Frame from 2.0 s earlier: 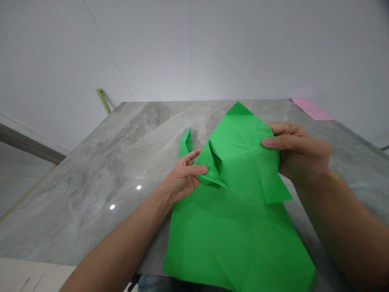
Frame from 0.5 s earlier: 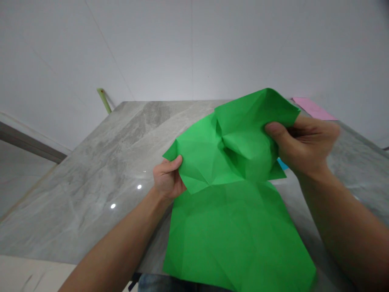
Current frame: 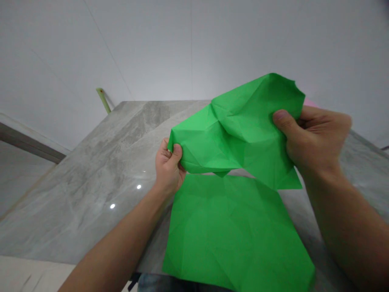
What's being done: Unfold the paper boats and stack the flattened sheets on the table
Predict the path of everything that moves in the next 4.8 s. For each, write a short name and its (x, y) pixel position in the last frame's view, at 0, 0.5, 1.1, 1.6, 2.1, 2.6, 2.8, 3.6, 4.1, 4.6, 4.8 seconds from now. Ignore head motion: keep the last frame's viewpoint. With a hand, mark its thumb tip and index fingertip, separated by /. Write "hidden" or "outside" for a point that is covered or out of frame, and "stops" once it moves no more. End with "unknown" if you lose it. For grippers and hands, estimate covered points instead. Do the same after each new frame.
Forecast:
green paper boat / sheet: (234, 136) (229, 142) (241, 139) (260, 131) (238, 227) (232, 226) stops
left hand: (187, 143)/(181, 143) (211, 169)/(202, 156) (201, 159)/(196, 149) (195, 154)/(193, 144) (173, 234)/(175, 189) (238, 271)/(248, 230) (236, 265)/(238, 222) (237, 218)/(235, 193) (202, 190)/(192, 171) (200, 155)/(181, 145) (198, 145)/(186, 143)
right hand: (272, 116)/(272, 127) (262, 119)/(257, 129) (289, 103)/(288, 120) (328, 85)/(319, 98) (273, 192)/(277, 207) (274, 214)/(272, 191) (234, 236)/(223, 207) (238, 227)/(227, 200) (246, 200)/(254, 177) (245, 198)/(251, 175) (245, 195)/(250, 175)

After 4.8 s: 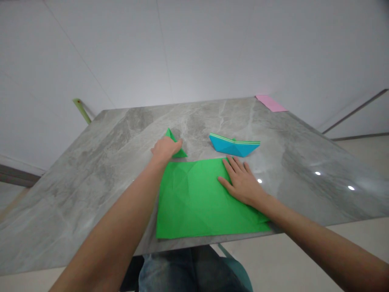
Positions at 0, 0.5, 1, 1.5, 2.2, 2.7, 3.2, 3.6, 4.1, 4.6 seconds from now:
green paper boat / sheet: (174, 144) (189, 136) (194, 148) (190, 152) (189, 155) (179, 149) (191, 152) (191, 146) (192, 150) (194, 149)
left hand: (179, 142)/(169, 141) (189, 144)/(193, 148) (186, 149)/(192, 149) (188, 159)/(191, 159) (182, 160)/(186, 156) (183, 159)/(184, 157) (191, 156)/(192, 159) (190, 151)/(187, 167) (175, 151)/(189, 143) (183, 153)/(183, 144)
right hand: (220, 176)/(223, 160) (198, 145)/(192, 146) (193, 149)/(201, 146) (197, 154)/(198, 158) (203, 149)/(205, 154) (190, 169)/(188, 174) (199, 156)/(199, 158) (190, 159)/(192, 155) (192, 171)/(189, 171) (202, 164)/(200, 167)

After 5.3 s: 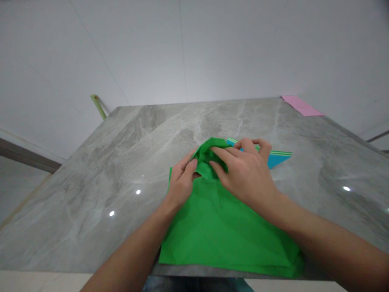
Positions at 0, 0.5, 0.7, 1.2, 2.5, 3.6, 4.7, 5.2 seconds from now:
green paper boat / sheet: (210, 160) (218, 166) (222, 171) (227, 185) (209, 168) (217, 153) (227, 218) (228, 220)
left hand: (198, 160)/(202, 151) (209, 169)/(214, 151) (208, 168)/(213, 150) (191, 154)/(215, 154) (171, 147)/(181, 150) (169, 152)/(172, 146) (182, 228)/(178, 202) (188, 262)/(206, 251)
right hand: (213, 161)/(213, 157) (216, 160)/(220, 170) (219, 162)/(226, 172) (244, 169)/(249, 175) (224, 137)/(219, 147) (260, 136)/(258, 147) (265, 188)/(262, 184) (241, 223)/(230, 201)

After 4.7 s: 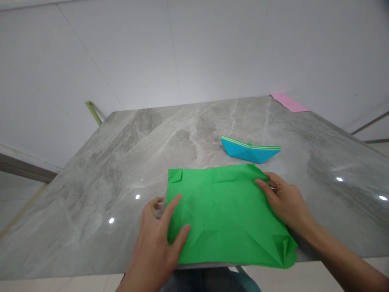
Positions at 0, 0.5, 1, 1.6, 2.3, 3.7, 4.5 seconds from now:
left hand: (182, 223)/(177, 199) (189, 254)/(206, 243) (171, 219)/(175, 211) (173, 178)/(176, 179) (207, 230)/(206, 201) (175, 173)/(173, 176) (205, 194)/(197, 171)
right hand: (257, 181)/(255, 178) (237, 214)/(226, 195) (217, 239)/(205, 209) (217, 237)/(207, 207) (224, 222)/(213, 199) (245, 215)/(236, 194) (233, 197)/(234, 171)

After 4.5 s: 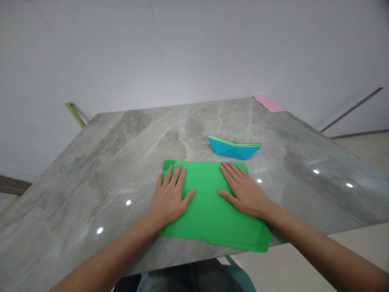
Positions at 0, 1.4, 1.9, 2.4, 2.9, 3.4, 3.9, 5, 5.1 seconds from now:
blue and pale green nested paper boats: (234, 149) (191, 157) (181, 169) (185, 175) (169, 166) (155, 151) stops
green paper boat: (234, 142) (200, 150) (189, 163) (194, 169) (196, 149) (181, 152) (184, 172) (187, 167) (187, 167)
left hand: (193, 191)/(185, 170) (188, 159)/(187, 151) (181, 158)/(181, 158) (184, 161)/(183, 162) (169, 149)/(171, 152) (180, 163)/(168, 142) (180, 174)/(185, 160) (195, 187)/(191, 163) (196, 187)/(190, 160)
right hand: (219, 192)/(220, 168) (201, 153)/(199, 158) (184, 164)/(192, 167) (190, 167)/(195, 170) (201, 146)/(206, 151) (193, 155)/(190, 161) (189, 161)/(178, 156) (190, 173)/(191, 177) (190, 172)/(191, 176)

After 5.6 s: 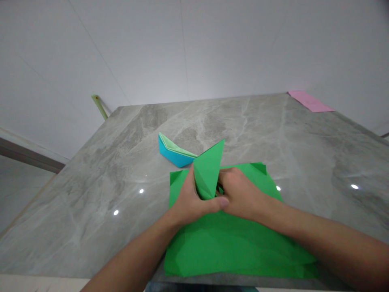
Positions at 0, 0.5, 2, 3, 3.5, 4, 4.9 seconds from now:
green paper boat: (209, 173) (206, 175) (216, 175) (216, 181) (209, 184) (210, 199) (215, 203)
left hand: (227, 206)/(212, 163) (216, 186)/(210, 170) (204, 178)/(210, 169) (197, 171)/(196, 186) (216, 181)/(201, 155) (199, 188)/(203, 165) (202, 171)/(207, 164)
right hand: (216, 194)/(214, 198) (217, 191)/(223, 198) (221, 174)/(235, 183) (227, 177)/(236, 184) (219, 183)/(224, 189) (218, 188)/(220, 191) (218, 184)/(224, 192)

